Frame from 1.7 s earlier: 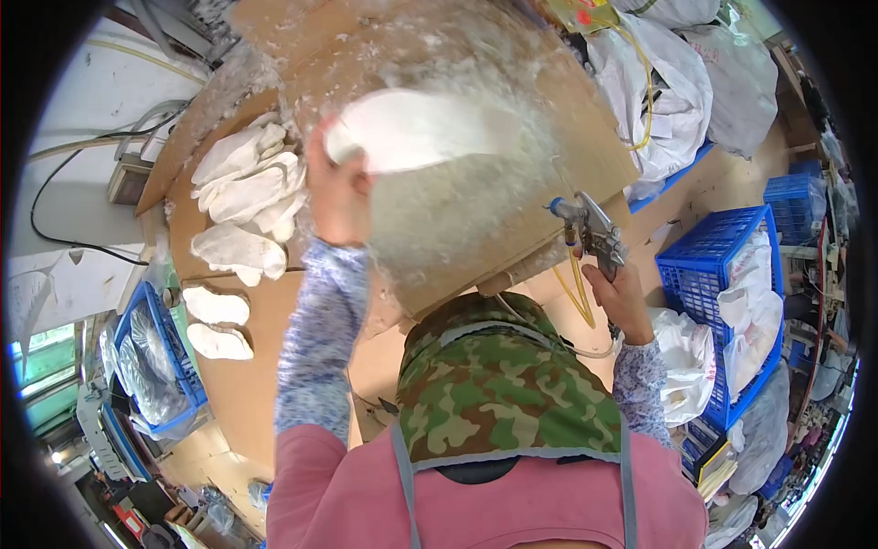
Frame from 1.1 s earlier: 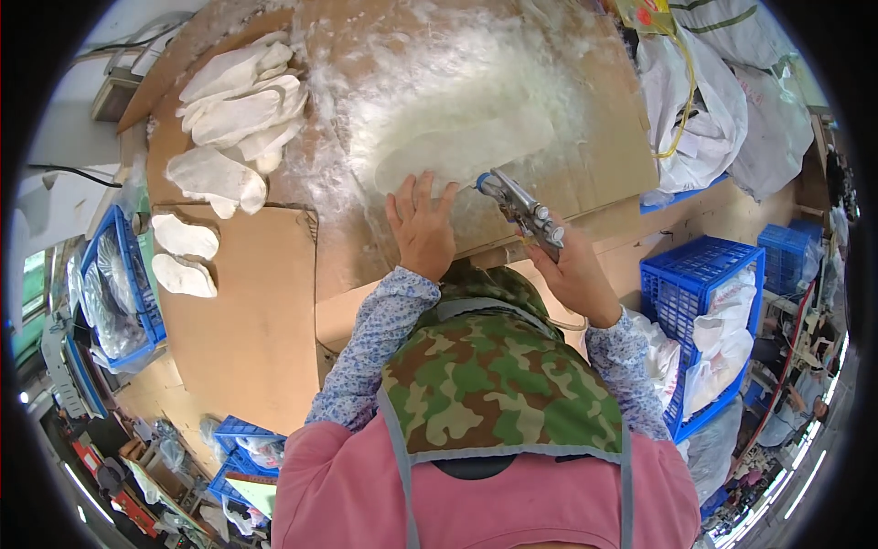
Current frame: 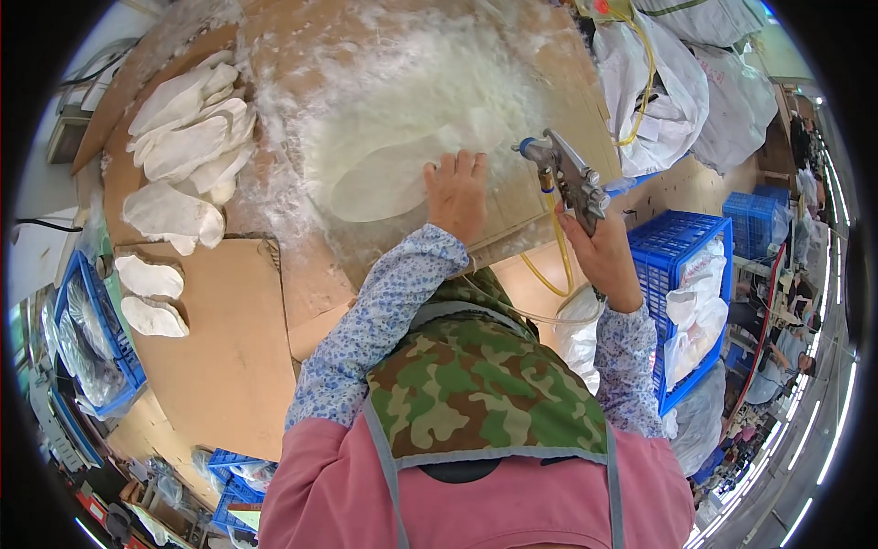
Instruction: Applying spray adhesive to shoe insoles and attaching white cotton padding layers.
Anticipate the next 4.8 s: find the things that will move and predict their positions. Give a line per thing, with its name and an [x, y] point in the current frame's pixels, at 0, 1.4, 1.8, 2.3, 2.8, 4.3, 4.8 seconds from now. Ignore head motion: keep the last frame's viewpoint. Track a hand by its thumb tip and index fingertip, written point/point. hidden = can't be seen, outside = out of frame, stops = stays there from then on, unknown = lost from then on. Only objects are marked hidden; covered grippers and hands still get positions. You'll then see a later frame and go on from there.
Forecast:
metal spray gun with blue nozzle: [569, 176] [437, 238] [438, 246] [495, 225] [469, 251] [601, 162] [522, 154]
white padded insole: [409, 173] [418, 163] [414, 164] [412, 166] [411, 166] [267, 304] [179, 347]
left hand: [471, 187]/[482, 155] [352, 208]/[335, 186] [348, 208]/[335, 186] [342, 207]/[334, 185] [339, 208]/[334, 186] [207, 335]/[201, 310] [137, 356]/[131, 339]
right hand: [564, 216]/[567, 195] [450, 277]/[450, 247] [451, 281]/[452, 252] [495, 271]/[500, 247] [479, 289]/[480, 258] [600, 210]/[592, 180] [523, 203]/[519, 176]

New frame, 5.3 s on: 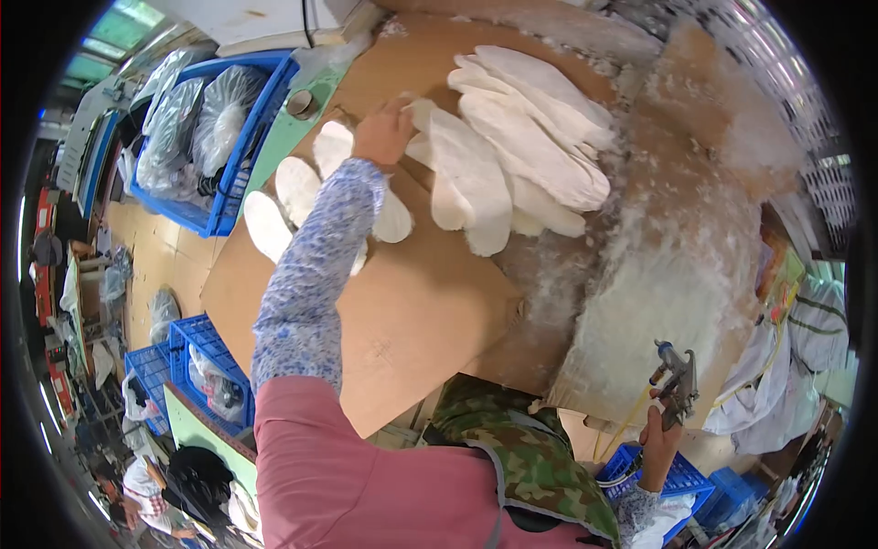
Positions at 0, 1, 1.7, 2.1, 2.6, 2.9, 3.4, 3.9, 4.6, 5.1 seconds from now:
metal spray gun with blue nozzle: [675, 382] [669, 402] [676, 380] [691, 387] [691, 388] [689, 387] [656, 386] [648, 381] [642, 383] [646, 393]
white padded insole: [469, 172] [652, 307] [644, 310] [647, 312] [628, 308] [627, 306] [617, 303] [618, 303] [647, 318] [640, 316]
left hand: [404, 114]/[404, 101] [598, 277]/[596, 252] [591, 332]/[614, 322] [620, 339]/[640, 327] [643, 355]/[655, 341] [645, 360]/[657, 345] [645, 355]/[653, 346] [647, 358]/[656, 347] [557, 316]/[567, 300] [562, 293]/[567, 271]
right hand: [657, 409]/[666, 391] [649, 424]/[658, 409] [660, 405]/[672, 390] [672, 408]/[681, 397] [674, 406]/[682, 396] [672, 404]/[681, 397] [647, 408]/[656, 395] [638, 409]/[648, 389] [637, 410]/[646, 392] [638, 419]/[646, 403]

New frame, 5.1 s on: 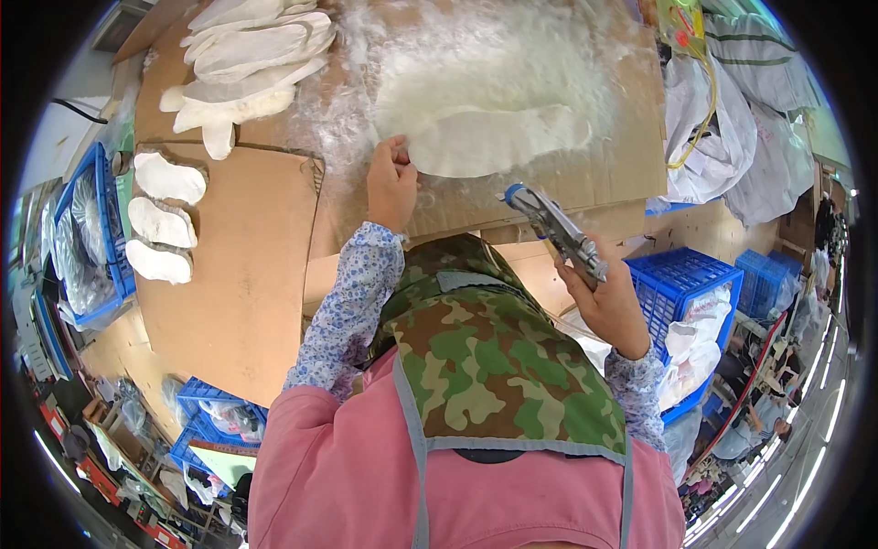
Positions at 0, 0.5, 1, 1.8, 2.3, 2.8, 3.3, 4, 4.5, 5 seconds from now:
metal spray gun with blue nozzle: [557, 231] [573, 223] [604, 229] [625, 238] [628, 205] [561, 200] [560, 208] [602, 220] [589, 210] [619, 125]
white padded insole: [497, 140] [497, 138] [500, 139] [501, 135] [306, 263] [195, 301] [157, 294] stops
white padded insole: hidden hidden hidden hidden [229, 88] [229, 88] [229, 88] outside [483, 75] [471, 99]
left hand: [409, 165]/[404, 140] [408, 161]/[404, 137] [413, 156]/[414, 137] [419, 150]/[422, 131] [233, 284]/[236, 265] [146, 312]/[145, 296] [161, 178]/[159, 153] outside [404, 179]/[430, 151] [537, 109]/[550, 86]
right hand: [562, 269]/[565, 243] [572, 266]/[578, 243] [589, 269]/[597, 256] [595, 275]/[595, 280] [617, 255]/[618, 222] [560, 257]/[561, 217] [555, 266]/[554, 236] [588, 261]/[592, 232] [592, 252]/[595, 221] [610, 163]/[608, 141]

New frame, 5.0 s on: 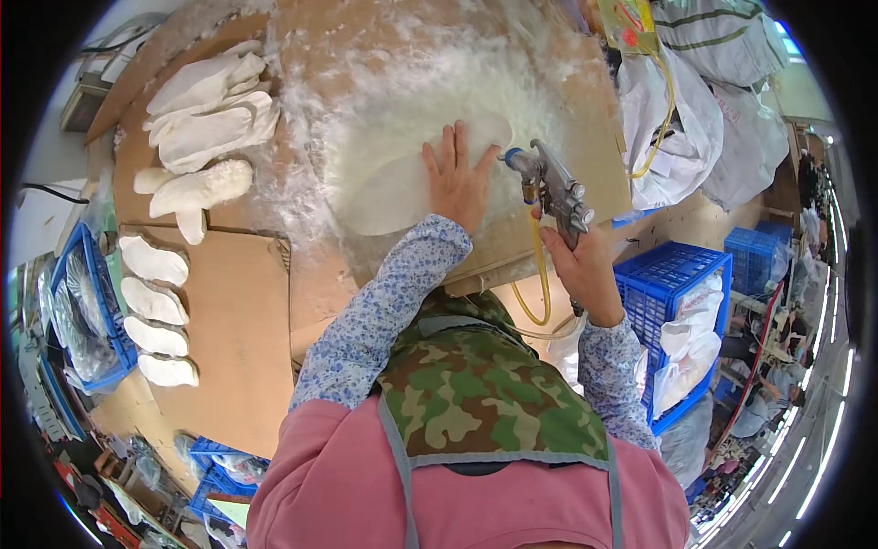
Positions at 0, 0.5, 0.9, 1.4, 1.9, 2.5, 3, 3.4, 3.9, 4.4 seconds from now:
metal spray gun with blue nozzle: [554, 188] [571, 181] [570, 189] [540, 213] [487, 237] [466, 273] [539, 232] [469, 262] [538, 218] [592, 205]
white padded insole: [418, 176] [421, 179] [422, 178] [413, 176] [410, 172] [409, 176] [407, 176] [408, 175] [411, 180] [411, 194]
left hand: [482, 171]/[493, 145] [483, 179]/[496, 150] [483, 177]/[497, 153] [446, 204]/[463, 176] [390, 256]/[398, 222] [390, 263]/[397, 228] [387, 261]/[393, 225] [385, 262]/[391, 225] [366, 250]/[366, 218] [349, 215]/[347, 198]
right hand: [547, 228]/[545, 205] [563, 219]/[570, 202] [562, 225]/[568, 210] [536, 252]/[542, 235] [489, 278]/[496, 255] [476, 311]/[476, 284] [531, 279]/[540, 258] [484, 299]/[486, 270] [533, 261]/[541, 236] [579, 252]/[579, 237]

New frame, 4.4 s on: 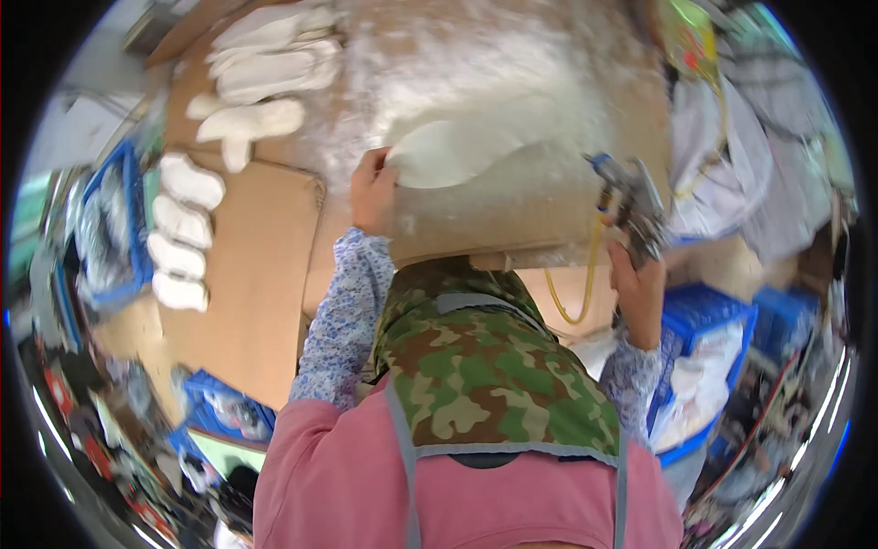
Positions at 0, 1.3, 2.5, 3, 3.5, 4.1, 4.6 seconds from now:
metal spray gun with blue nozzle: [631, 203] [501, 229] [655, 226] [659, 220] [698, 201] [704, 204] [640, 213]
white padded insole: [460, 148] [208, 325] hidden [171, 316] stops
white padded insole: [251, 119] [251, 119] outside [521, 99] [528, 105] [532, 113] [536, 120]
left hand: [396, 168]/[397, 153] [153, 315]/[154, 317] outside [488, 193]/[506, 165] [591, 220]/[607, 202] [593, 141]/[620, 122] [506, 183]/[534, 158]
right hand: [611, 246]/[614, 233] [498, 289]/[499, 260] [641, 271]/[645, 243] [652, 261]/[659, 230] [678, 239]/[680, 212] [684, 241]/[687, 217] [645, 259]/[645, 230]

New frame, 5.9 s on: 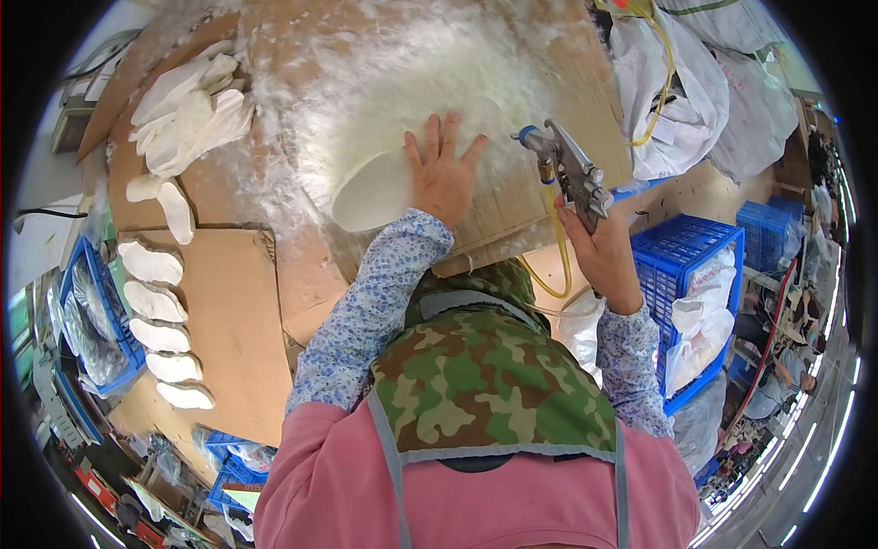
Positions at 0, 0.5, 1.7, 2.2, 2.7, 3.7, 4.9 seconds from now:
metal spray gun with blue nozzle: [569, 169] [550, 192] [457, 258] [455, 257] [459, 267] [463, 265] [582, 163]
white padded insole: [405, 176] [415, 162] hidden [411, 164] hidden hidden [306, 238]
left hand: [466, 165]/[482, 139] [436, 200]/[449, 168] unknown
right hand: [564, 209]/[566, 190] [543, 233]/[550, 210] [470, 295]/[467, 266] [470, 293]/[469, 264] [475, 303]/[472, 273] [477, 302]/[476, 271] [575, 195]/[571, 167]

